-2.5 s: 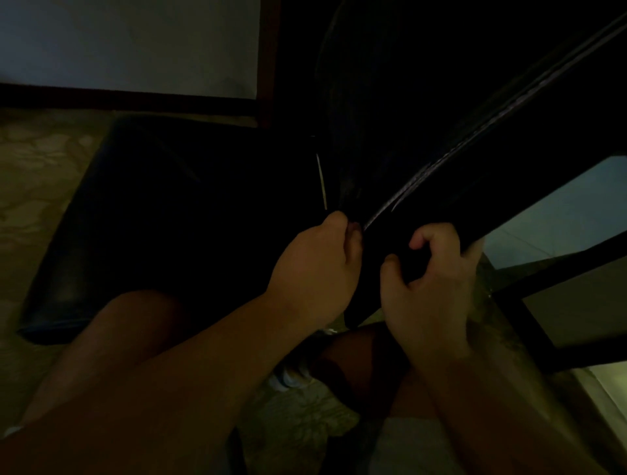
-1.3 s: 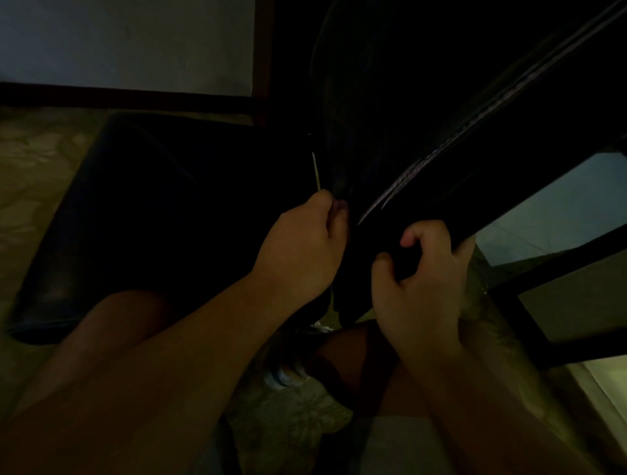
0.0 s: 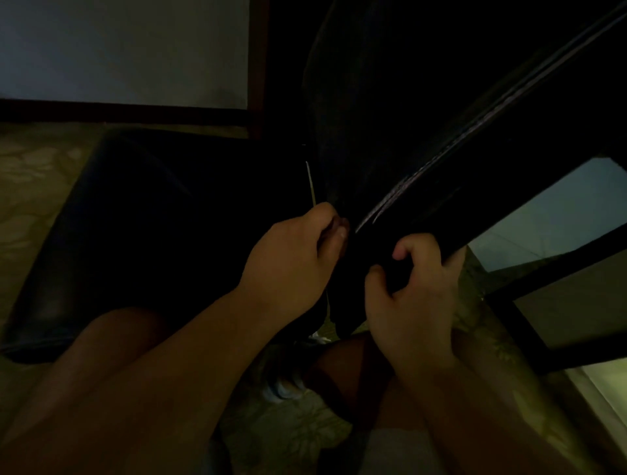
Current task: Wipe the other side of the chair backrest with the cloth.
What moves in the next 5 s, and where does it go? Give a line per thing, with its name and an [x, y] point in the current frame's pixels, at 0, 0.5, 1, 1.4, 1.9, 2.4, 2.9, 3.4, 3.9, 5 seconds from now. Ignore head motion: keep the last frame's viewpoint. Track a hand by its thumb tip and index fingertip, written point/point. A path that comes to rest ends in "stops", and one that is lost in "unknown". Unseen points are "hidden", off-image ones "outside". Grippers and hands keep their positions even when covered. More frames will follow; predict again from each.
small purple cloth: [335, 226] [341, 221] [350, 224] [353, 223] [356, 214] [355, 201] [360, 203] [361, 203] [360, 191] [373, 188]
black leather chair: [323, 178] [326, 178] [340, 174] [348, 170] [349, 170] [353, 170] [353, 171] [351, 171] [355, 166] [361, 161]
left hand: [346, 226]/[338, 242] [350, 223]/[340, 239] [361, 224]/[348, 245] [360, 223]/[349, 246] [363, 211]/[352, 237] [356, 196]/[344, 229] [361, 200]/[359, 228] [364, 197]/[356, 212] [363, 189]/[356, 208] [377, 188]/[368, 208]
right hand: [382, 268]/[399, 259] [381, 269]/[397, 257] [402, 246]/[409, 245] [408, 248]/[411, 247] [405, 253]/[413, 252] [403, 256]/[412, 253] [402, 261]/[409, 253] [401, 261]/[407, 252] stops

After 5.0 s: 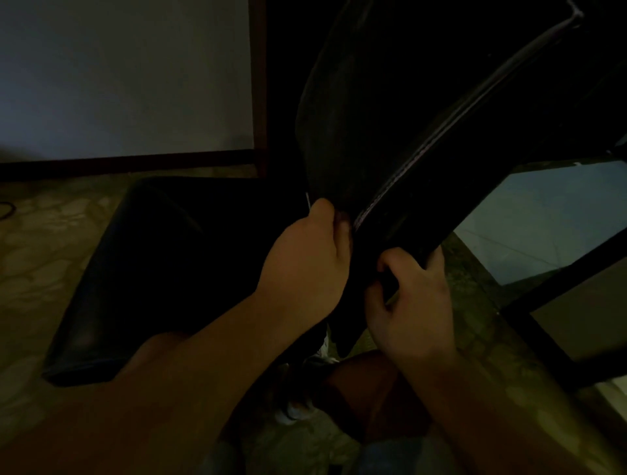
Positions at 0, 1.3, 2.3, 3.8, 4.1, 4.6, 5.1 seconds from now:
small purple cloth: [342, 218] [344, 193] [356, 190] [356, 182] [356, 173] [365, 178] [363, 172]
black leather chair: [333, 196] [352, 189] [364, 172] [366, 170] [369, 168] [369, 161] [368, 157]
left hand: [346, 218]/[339, 235] [347, 196]/[340, 217] [362, 191]/[350, 216] [364, 186]/[354, 207] [365, 177]/[354, 197] [376, 184]/[362, 203] [375, 178]/[358, 198]
right hand: [374, 281]/[377, 271] [373, 281]/[377, 270] [425, 218]/[439, 199] [422, 224]/[434, 208] stops

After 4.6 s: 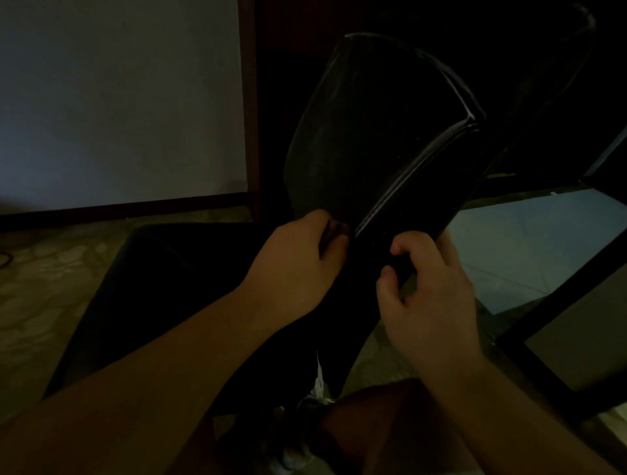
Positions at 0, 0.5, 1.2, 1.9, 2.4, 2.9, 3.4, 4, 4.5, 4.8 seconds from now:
small purple cloth: [336, 230] [334, 225] [339, 228] [347, 228] [342, 211] [351, 213] [357, 204] [354, 204] [366, 203] [370, 204]
black leather chair: [338, 215] [338, 212] [342, 213] [350, 211] [354, 220] [360, 232] [369, 225] [369, 217] [379, 216] [382, 220]
left hand: [346, 234]/[334, 251] [344, 229]/[330, 247] [349, 232]/[337, 252] [354, 232]/[341, 250] [349, 215]/[339, 228] [359, 216]/[349, 224] [365, 209]/[354, 226] [364, 207]/[356, 222] [376, 205]/[368, 210] [378, 203]/[368, 214]
right hand: [386, 267]/[391, 253] [387, 267]/[393, 253] [385, 268]/[391, 255] [385, 268]/[390, 254] [385, 268]/[391, 253] [380, 267]/[387, 249] [411, 218]/[420, 202] [408, 219]/[417, 204] [409, 222]/[418, 206] [408, 225]/[418, 208]

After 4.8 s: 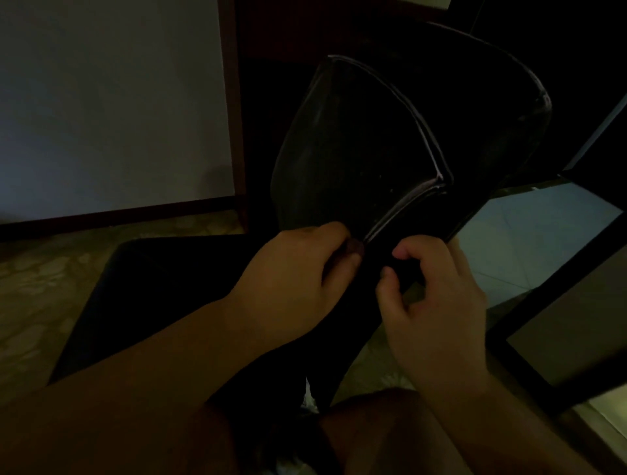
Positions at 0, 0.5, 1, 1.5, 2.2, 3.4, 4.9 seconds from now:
small purple cloth: [351, 248] [352, 232] [347, 214] [361, 215] [365, 220] [369, 189] [395, 178]
black leather chair: [362, 264] [364, 256] [361, 248] [366, 253] [369, 257] [360, 255] [373, 255]
left hand: [358, 248]/[349, 256] [359, 234]/[348, 242] [356, 218]/[350, 230] [371, 221]/[360, 232] [371, 224]/[362, 227] [373, 194]/[364, 203] [404, 182]/[398, 188]
right hand: [388, 268]/[395, 255] [386, 267]/[393, 255] [384, 264]/[392, 251] [383, 266]/[392, 252] [384, 265]/[392, 252] [384, 265]/[392, 251] [404, 242]/[410, 227]

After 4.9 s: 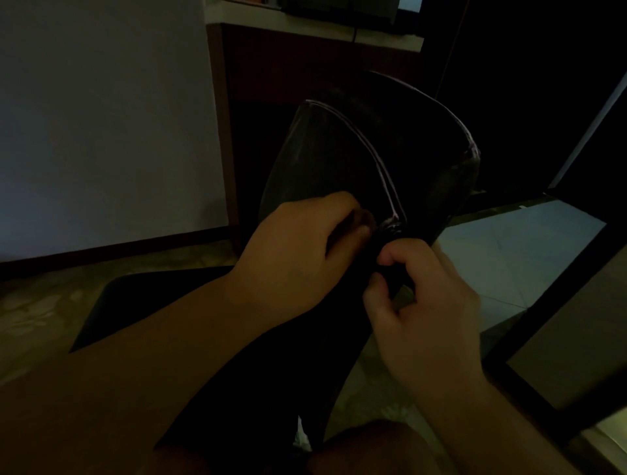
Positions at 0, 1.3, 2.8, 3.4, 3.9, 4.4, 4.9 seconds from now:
small purple cloth: [361, 220] [371, 245] [313, 365] [330, 340] [339, 358] [339, 357] [322, 387]
black leather chair: [343, 294] [348, 298] [290, 320] stops
left hand: [367, 225]/[365, 228] [370, 245]/[381, 237] [321, 372]/[318, 353] [329, 348]/[327, 325] [347, 364]/[343, 345] [345, 360]/[337, 356] [330, 385]/[326, 390]
right hand: [374, 279]/[377, 266] [376, 277]/[376, 265] [354, 359]/[356, 318] [345, 369]/[344, 328] [350, 380]/[353, 338] [365, 388]/[370, 336] [362, 397]/[364, 361]

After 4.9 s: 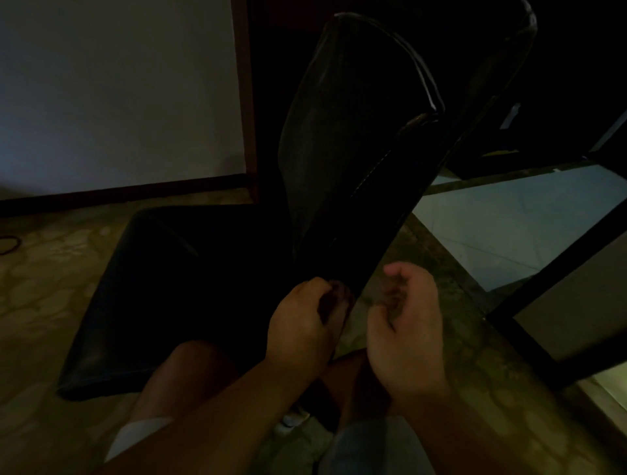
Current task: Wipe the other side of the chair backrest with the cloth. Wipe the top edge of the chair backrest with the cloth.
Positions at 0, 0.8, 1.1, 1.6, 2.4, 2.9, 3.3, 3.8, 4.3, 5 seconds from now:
small purple cloth: [338, 298] [418, 218] [425, 197] [412, 192] [482, 171] [499, 105] [503, 75] [477, 74] [466, 71] [446, 66]
black leather chair: [313, 230] [297, 205] [292, 206] [284, 212] [322, 199] [338, 153] [332, 139] [332, 124] [323, 118] [317, 114]
left hand: [345, 297]/[342, 301] [354, 187]/[367, 159] [376, 185]/[381, 155] [384, 185]/[380, 158] [435, 202]/[448, 128] [438, 166]/[461, 94] [423, 163]/[453, 100] [419, 135]/[443, 73] [401, 144]/[433, 87] [397, 139]/[429, 89]
right hand: [376, 304]/[382, 269] [395, 225]/[417, 229] [407, 201]/[419, 186] [411, 203]/[403, 169] [489, 181]/[480, 143] [506, 111]/[486, 101] [494, 83]/[510, 48] [478, 81]/[484, 70] [466, 69]/[466, 66] [451, 69]/[443, 65]

